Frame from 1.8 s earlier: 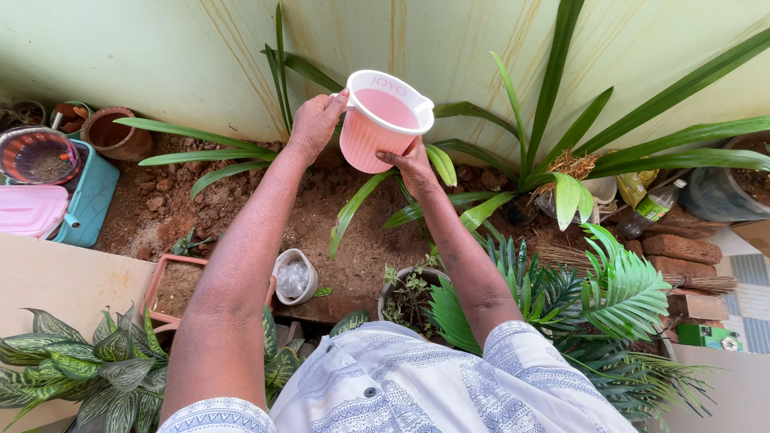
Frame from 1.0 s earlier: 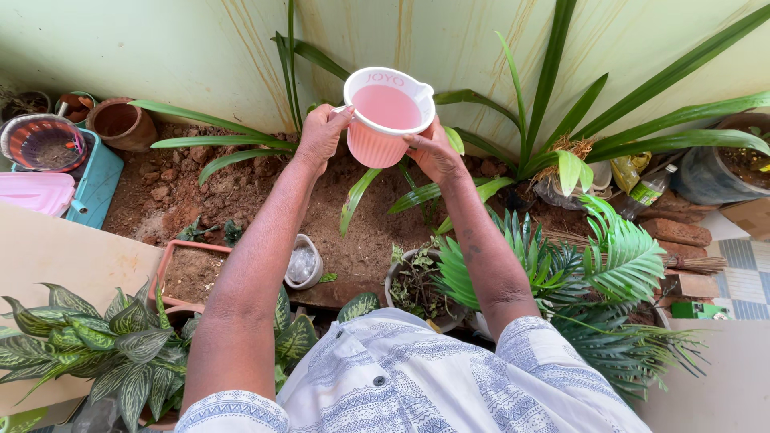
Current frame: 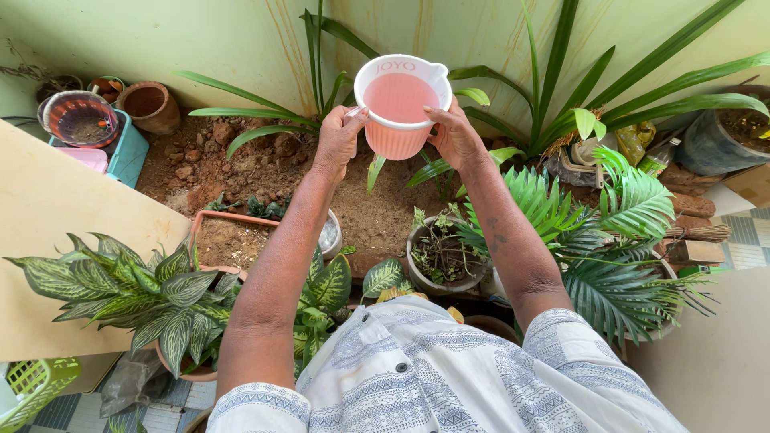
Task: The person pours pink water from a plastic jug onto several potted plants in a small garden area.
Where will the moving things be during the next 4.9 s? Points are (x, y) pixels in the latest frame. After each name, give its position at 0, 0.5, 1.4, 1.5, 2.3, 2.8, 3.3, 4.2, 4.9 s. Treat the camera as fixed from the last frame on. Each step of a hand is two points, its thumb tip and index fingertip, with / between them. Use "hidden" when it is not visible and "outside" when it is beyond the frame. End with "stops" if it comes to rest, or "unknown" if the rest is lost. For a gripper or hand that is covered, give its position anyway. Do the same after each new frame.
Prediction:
pink plastic jug with white rim: (401, 105) (394, 132) (458, 207) (465, 217) (509, 266) (527, 298) (543, 322) (575, 368) (595, 401)
left hand: (365, 109)/(364, 116) (357, 135)/(357, 137) (416, 204)/(416, 200) (425, 213)/(425, 206) (468, 266)/(461, 247) (485, 299)/(476, 274) (498, 320)/(487, 293) (527, 365)/(513, 329) (546, 385)/(536, 354)
right hand: (426, 110)/(432, 83) (419, 142)/(434, 107) (485, 230)/(504, 188) (495, 242)/(512, 198) (545, 304)/(561, 249) (570, 340)/(580, 280) (591, 372)/(597, 305) (622, 427)/(633, 357) outside/(663, 400)

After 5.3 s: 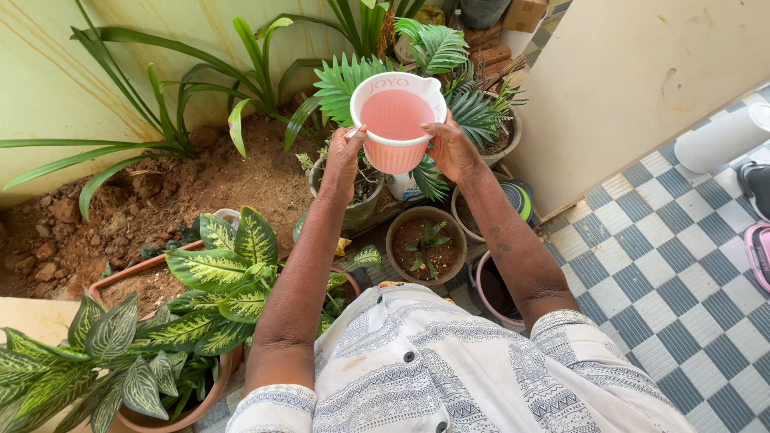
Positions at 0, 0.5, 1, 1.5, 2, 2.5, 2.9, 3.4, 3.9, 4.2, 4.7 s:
pink plastic jug with white rim: (397, 120) (413, 129) (440, 144) (476, 163) (509, 180) (537, 191) (555, 197) (570, 204) (579, 214) (575, 218) (573, 224)
left hand: (363, 127)/(359, 129) (379, 134)/(378, 136) (406, 147)/(403, 149) (443, 160)/(438, 161) (475, 174)/(469, 177) (501, 184)/(495, 187) (520, 190)/(511, 191) (538, 196)/(528, 197) (552, 226)/(543, 221) (555, 226)/(543, 223) (557, 207)/(543, 198)
right hand: (424, 126)/(434, 97) (440, 137)/(449, 110) (466, 153)/(478, 132) (503, 173)/(516, 154) (539, 194)/(546, 173) (571, 205)/(571, 181) (590, 213)/(592, 190) (606, 220)/(606, 198) (611, 222)/(616, 212) (610, 224)/(607, 215) (615, 221)/(605, 215)

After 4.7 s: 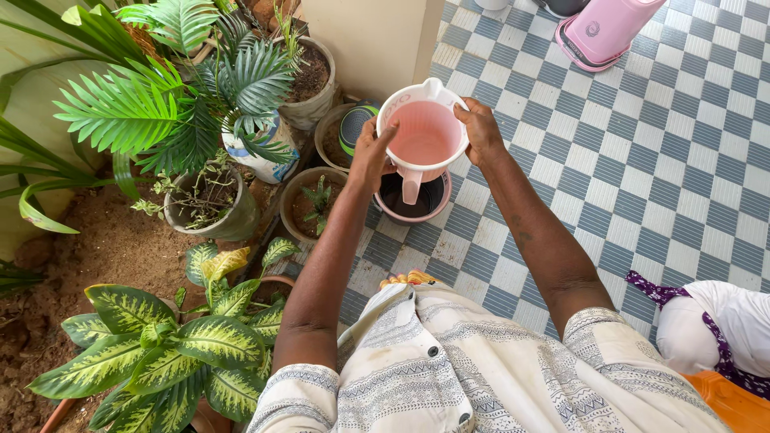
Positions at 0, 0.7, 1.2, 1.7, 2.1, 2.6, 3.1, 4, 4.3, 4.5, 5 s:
pink plastic jug with white rim: (422, 130) (411, 127) (414, 124) (429, 117) (442, 122) (460, 151) (462, 185) (451, 218) (444, 237) (441, 252) (438, 263)
left hand: (394, 125)/(384, 119) (394, 157)/(364, 132) (395, 145)/(373, 127) (405, 133)/(394, 111) (422, 141)/(409, 124) (444, 172)/(429, 159) (447, 208)/(430, 197) (436, 241)/(425, 226) (431, 262)/(419, 247) (432, 278)/(419, 264) (432, 287)/(419, 280)
right hand: (456, 105)/(446, 103) (431, 129)/(455, 108) (438, 144)/(450, 127) (456, 126)/(462, 116) (466, 131)/(472, 115) (486, 161)/(485, 142) (489, 204)/(486, 167) (468, 254)/(478, 200) (461, 271)/(469, 218) (460, 280)/(465, 234) (457, 282)/(455, 247)

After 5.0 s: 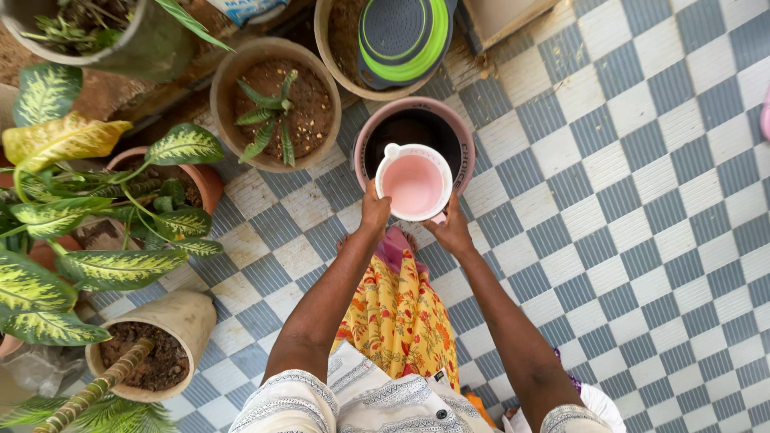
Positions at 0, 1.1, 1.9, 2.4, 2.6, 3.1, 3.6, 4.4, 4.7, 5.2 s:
pink plastic jug with white rim: (414, 182) (405, 162) (398, 167) stops
left hand: (390, 199)/(381, 179) (394, 172)/(382, 162) (390, 170)/(379, 166) (390, 171)/(378, 167) (390, 170)/(378, 166) (390, 167)/(379, 164) (390, 163)/(379, 161) (393, 162)/(382, 160) (391, 163)/(381, 162) (389, 177)/(379, 173)
right hand: (418, 223)/(444, 183) (419, 183)/(429, 171) (413, 178)/(421, 170) (413, 181)/(420, 174) (414, 181)/(422, 173) (413, 179)/(421, 172) (413, 176)/(421, 170) (415, 175)/(423, 170) (415, 175)/(423, 169) (413, 185)/(421, 180)

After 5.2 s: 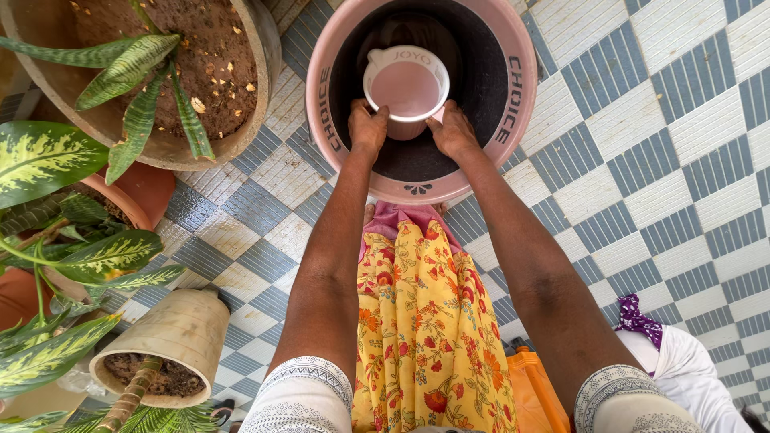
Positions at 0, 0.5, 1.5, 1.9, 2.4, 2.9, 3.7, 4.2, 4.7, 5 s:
pink plastic jug with white rim: (405, 89) (406, 108) (434, 96) (482, 60) outside hidden hidden hidden hidden hidden
left hand: (386, 109)/(370, 102) (386, 134)/(369, 127) (402, 144)/(372, 126) (442, 125)/(402, 105) (491, 11)/outside outside unknown
right hand: (429, 120)/(444, 108) (431, 144)/(448, 133) (470, 166)/(494, 142) (532, 146)/(558, 110) (635, 36)/outside outside unknown

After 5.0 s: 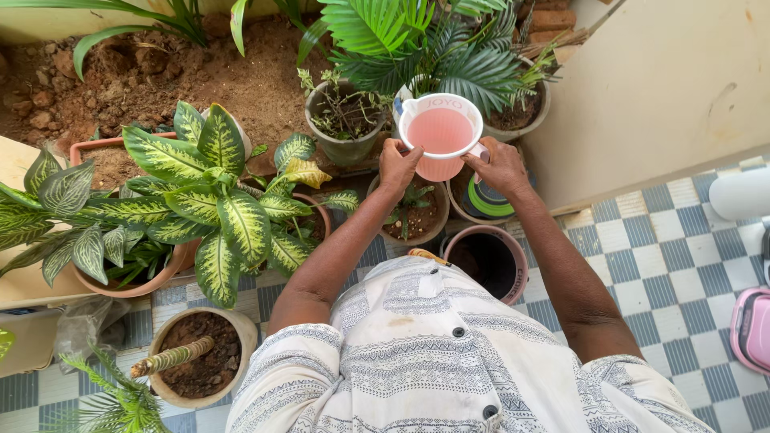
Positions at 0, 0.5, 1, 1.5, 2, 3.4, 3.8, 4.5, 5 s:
pink plastic jug with white rim: (440, 135) (430, 97) (410, 58) (387, 31) (385, 23) outside outside outside outside
left hand: (422, 148)/(405, 146) (411, 112)/(397, 117) (387, 78)/(379, 86) (367, 52)/(362, 62) (366, 48)/(364, 57) (376, 12)/(375, 26) (380, 6)/(381, 22) (387, 3)/(389, 15) (388, 5)/(390, 14)
right hand: (463, 157)/(475, 152) (455, 112)/(468, 96) (431, 63)/(445, 46) (402, 32)/(418, 13) (398, 22)/(414, 0) outside outside outside outside

